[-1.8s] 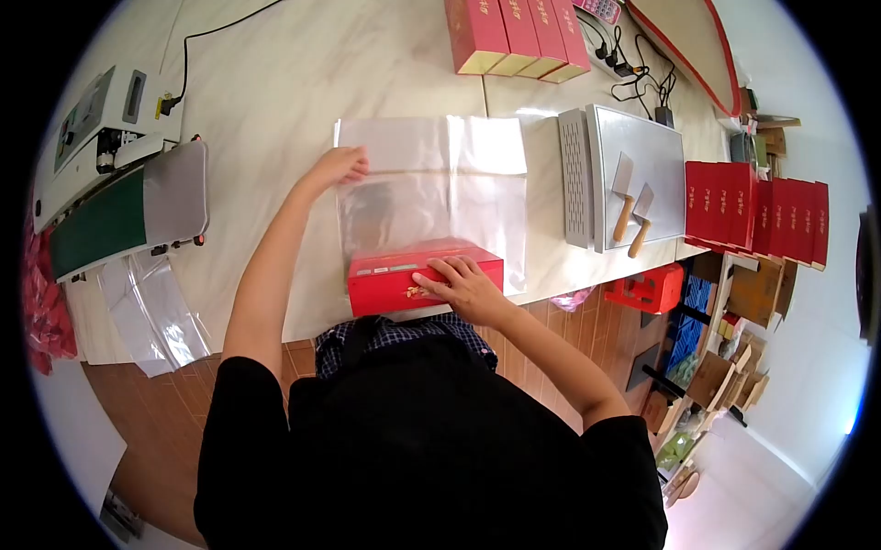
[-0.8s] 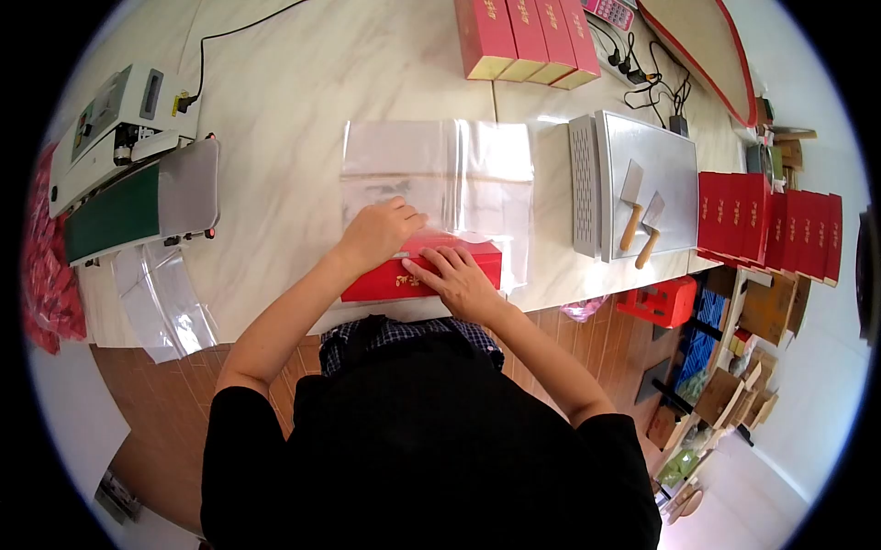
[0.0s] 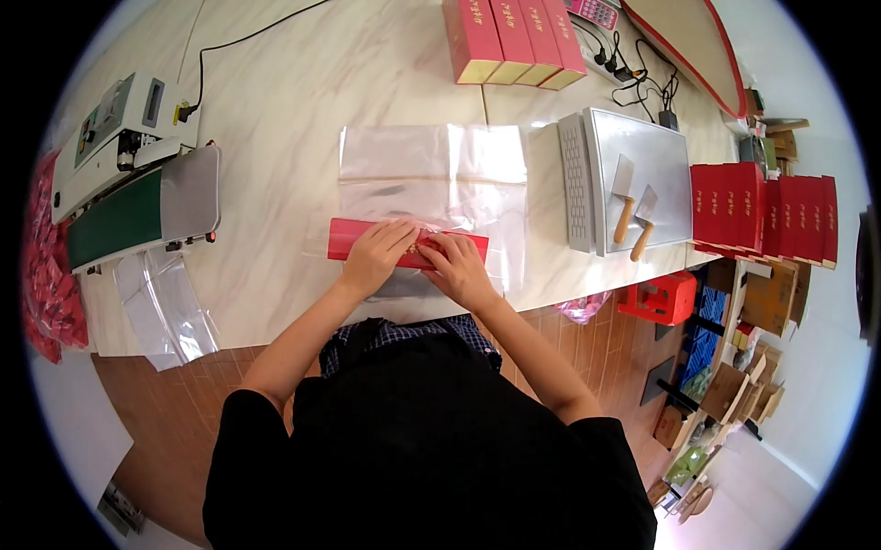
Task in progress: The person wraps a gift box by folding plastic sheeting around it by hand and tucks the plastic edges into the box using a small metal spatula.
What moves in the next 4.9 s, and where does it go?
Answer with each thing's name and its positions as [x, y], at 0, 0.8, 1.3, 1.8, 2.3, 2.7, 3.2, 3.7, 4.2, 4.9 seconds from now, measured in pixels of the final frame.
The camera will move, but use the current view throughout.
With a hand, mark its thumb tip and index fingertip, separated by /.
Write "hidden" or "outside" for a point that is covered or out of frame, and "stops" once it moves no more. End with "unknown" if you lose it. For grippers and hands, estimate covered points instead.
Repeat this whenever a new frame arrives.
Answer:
left hand: [403, 247]/[414, 228] [404, 247]/[415, 230] [401, 251]/[418, 235] [399, 251]/[417, 234] [400, 253]/[417, 236] [353, 242]/[356, 221] [297, 216]/[325, 220] [320, 222]/[326, 229] [320, 228]/[300, 218] [402, 284]/[415, 249]
right hand: [428, 273]/[420, 247] [497, 237]/[499, 236] [528, 261]/[526, 253] [498, 245]/[491, 251] [469, 268]/[493, 236] [437, 280]/[440, 244] [441, 277]/[440, 245] [441, 279]/[437, 245] [444, 277]/[435, 248] [442, 279]/[437, 255]

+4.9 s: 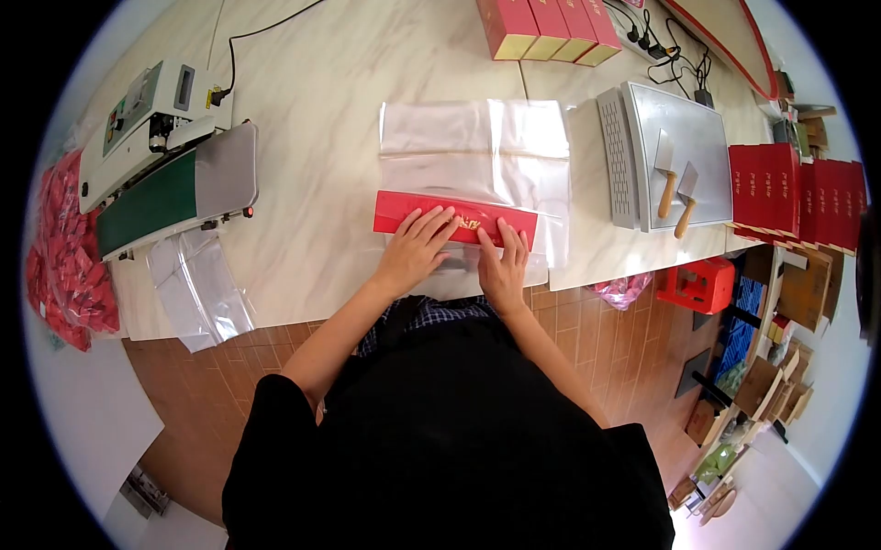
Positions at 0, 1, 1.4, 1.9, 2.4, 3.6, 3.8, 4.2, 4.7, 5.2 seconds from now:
clear plastic wrapping sheet: [456, 231] [457, 241] [458, 242] [457, 243] [461, 241] [473, 227] [476, 226] [463, 225] [455, 225] [455, 223]
left hand: [446, 256]/[459, 219] [448, 259]/[453, 224] [449, 260]/[453, 225] [449, 260]/[452, 224] [459, 273]/[451, 222] [446, 229]/[442, 225] [445, 227]/[441, 222] [445, 226]/[440, 218] [353, 223]/[348, 220] [392, 226]/[388, 218]
right hand: [487, 251]/[482, 226] [501, 276]/[516, 252] [475, 294]/[477, 263] [477, 290]/[476, 276] [502, 270]/[509, 269] [563, 251]/[567, 252] [567, 242]/[576, 238] [468, 233]/[477, 221] [471, 228]/[477, 222] [471, 226]/[477, 221]

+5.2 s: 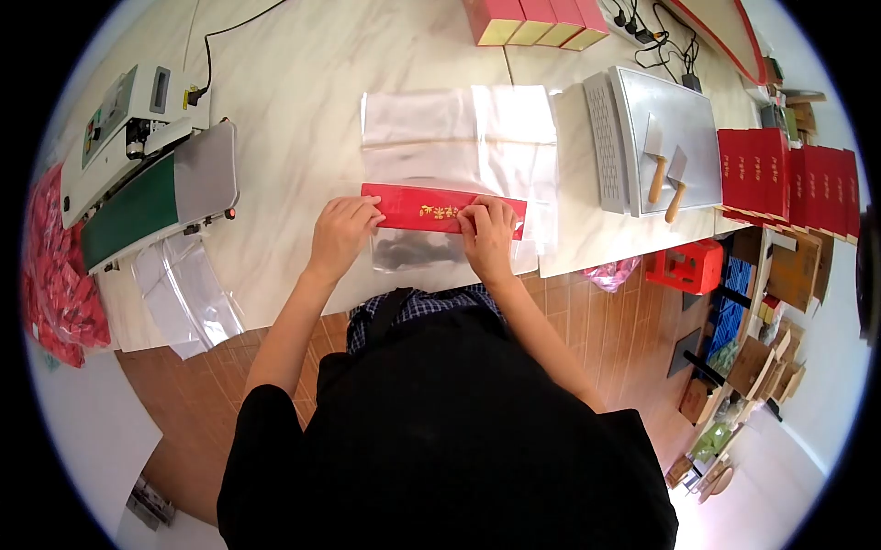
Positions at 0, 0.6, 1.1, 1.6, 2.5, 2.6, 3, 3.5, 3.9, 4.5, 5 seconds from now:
metal spatula with wooden handle: [655, 157] [655, 157] [655, 157] [655, 157] [655, 157] [655, 157] [655, 157] [655, 157] [655, 157] [655, 156] [474, 225]
left hand: [379, 220]/[374, 212] [378, 215]/[373, 206] [373, 204]/[364, 205] [373, 204]/[365, 205] [373, 204]/[366, 203] [374, 203]/[365, 203] [285, 210]/[279, 203] [394, 206]/[388, 182] [395, 198]/[388, 183] stops
right hand: [460, 217]/[466, 212] [459, 215]/[466, 210] [456, 207]/[463, 204] [457, 206]/[463, 203] [417, 237]/[398, 203] [417, 233]/[396, 201] [420, 225]/[397, 199] [419, 226]/[399, 195] [472, 228]/[479, 176] [647, 164]/[656, 173] [494, 234]/[492, 223]

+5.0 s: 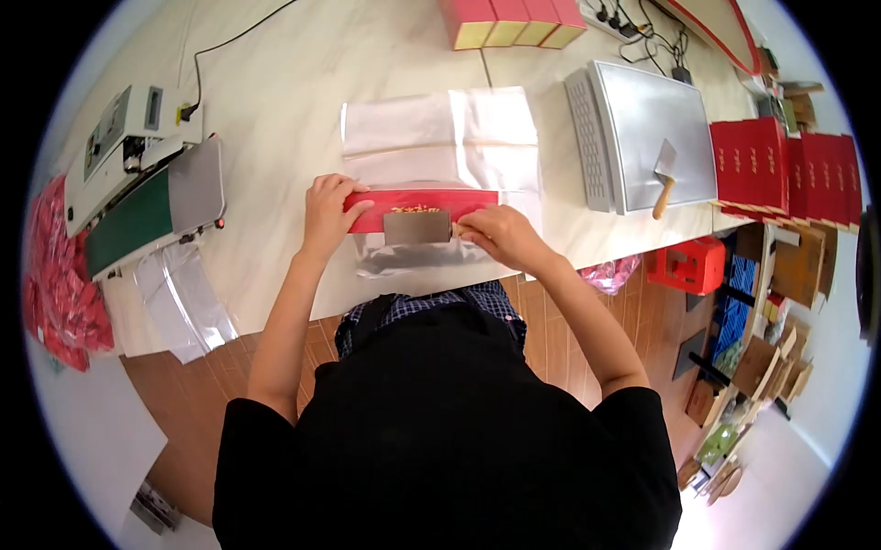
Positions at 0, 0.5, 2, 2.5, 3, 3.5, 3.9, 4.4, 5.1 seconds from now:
metal spatula with wooden handle: [440, 228] [437, 205] [490, 234] [524, 239] [381, 241] [367, 195] [359, 182] [391, 169] [394, 211]
left hand: [369, 204]/[361, 191] [369, 204]/[362, 191] [369, 203]/[361, 191] [339, 201]/[330, 188] [320, 207]/[330, 212] [313, 197]/[321, 209] stops
right hand: [464, 237]/[462, 226] [463, 210]/[464, 205] [485, 255]/[498, 263] [522, 258]/[534, 264] [408, 243]/[409, 235] [392, 200]/[395, 194] [381, 189]/[388, 184] [413, 180]/[418, 174] [414, 228]/[419, 220]

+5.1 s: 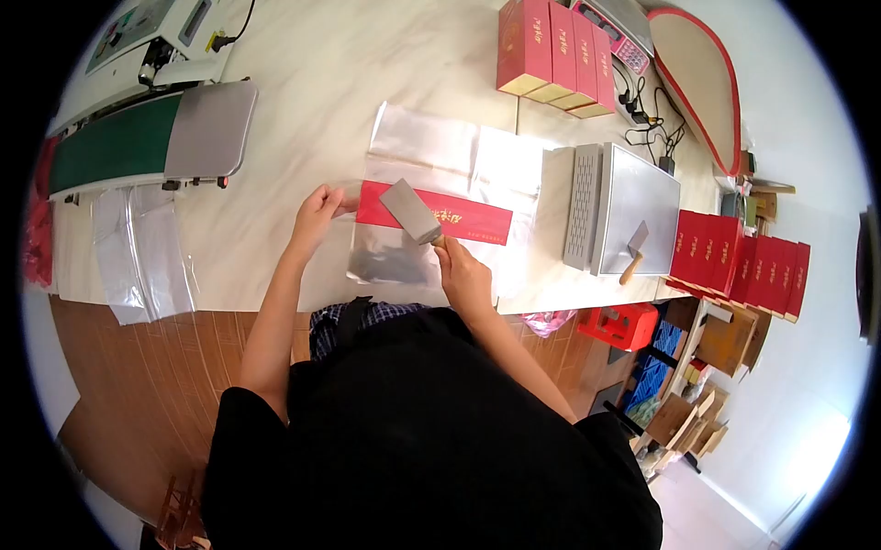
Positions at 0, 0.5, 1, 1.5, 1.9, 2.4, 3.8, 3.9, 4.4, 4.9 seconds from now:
red gift box with gold ends: [435, 214] [435, 214] [435, 214] [435, 214] [435, 214] [430, 213] [426, 210] [426, 221] [503, 236] [505, 238]
clear plastic wrapping sheet: [431, 216] [434, 214] [435, 215] [431, 213] [429, 215] [422, 217] [421, 209] [423, 220] [507, 239] [508, 239]
metal spatula with wooden handle: [424, 228] [425, 227] [364, 219] [417, 178] [627, 203] [632, 215] stops
left hand: [340, 187]/[341, 203] [338, 187]/[343, 203] [335, 192]/[344, 202] [325, 192]/[342, 198] [316, 189]/[323, 189] [340, 192]/[334, 193] [307, 213]/[349, 193] [318, 212]/[370, 179] [445, 219]/[436, 175] [553, 257]/[539, 251]
right hand: [439, 250]/[443, 243] [428, 251]/[434, 249] [362, 245]/[374, 250] [427, 207]/[426, 211] [629, 211]/[614, 214] [545, 214]/[552, 207] [450, 246]/[475, 198] [457, 253]/[485, 206] [557, 247]/[582, 222] [630, 256]/[636, 262]

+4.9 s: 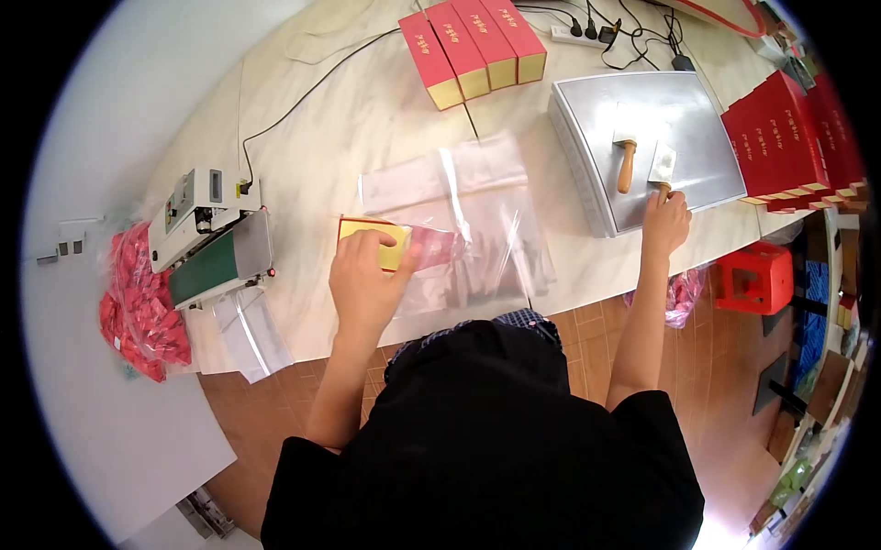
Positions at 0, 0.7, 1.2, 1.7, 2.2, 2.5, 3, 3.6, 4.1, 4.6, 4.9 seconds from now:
red gift box with gold ends: [391, 246] [380, 244] [379, 243] [372, 242] [373, 240] [378, 241] [379, 242] [374, 244] [376, 243] stops
clear plastic wrapping sheet: [394, 246] [383, 244] [379, 243] [372, 242] [372, 240] [377, 241] [379, 242] [373, 244] [376, 243] stops
metal spatula with wooden handle: [662, 184] [482, 263] [447, 267] [415, 263] [414, 262] [413, 262] [447, 264] [461, 262] [434, 264] [461, 268] [452, 264]
left hand: [407, 246]/[389, 247] [384, 246]/[372, 250] [383, 245]/[369, 249] [376, 278]/[369, 270] [367, 263]/[359, 260] [373, 251]/[362, 252] [367, 250]/[362, 250] [360, 277]/[352, 274] [362, 266]/[356, 268] [388, 255]/[376, 260] [386, 249]/[375, 256]
right hand: [656, 193]/[670, 197] [513, 276]/[516, 259] [476, 278]/[475, 265] [439, 274]/[436, 260] [440, 270]/[435, 256] [437, 276]/[437, 262] [476, 281]/[472, 263] [490, 276]/[490, 260] [464, 277]/[463, 262] [491, 280]/[489, 264] [483, 279]/[480, 263]

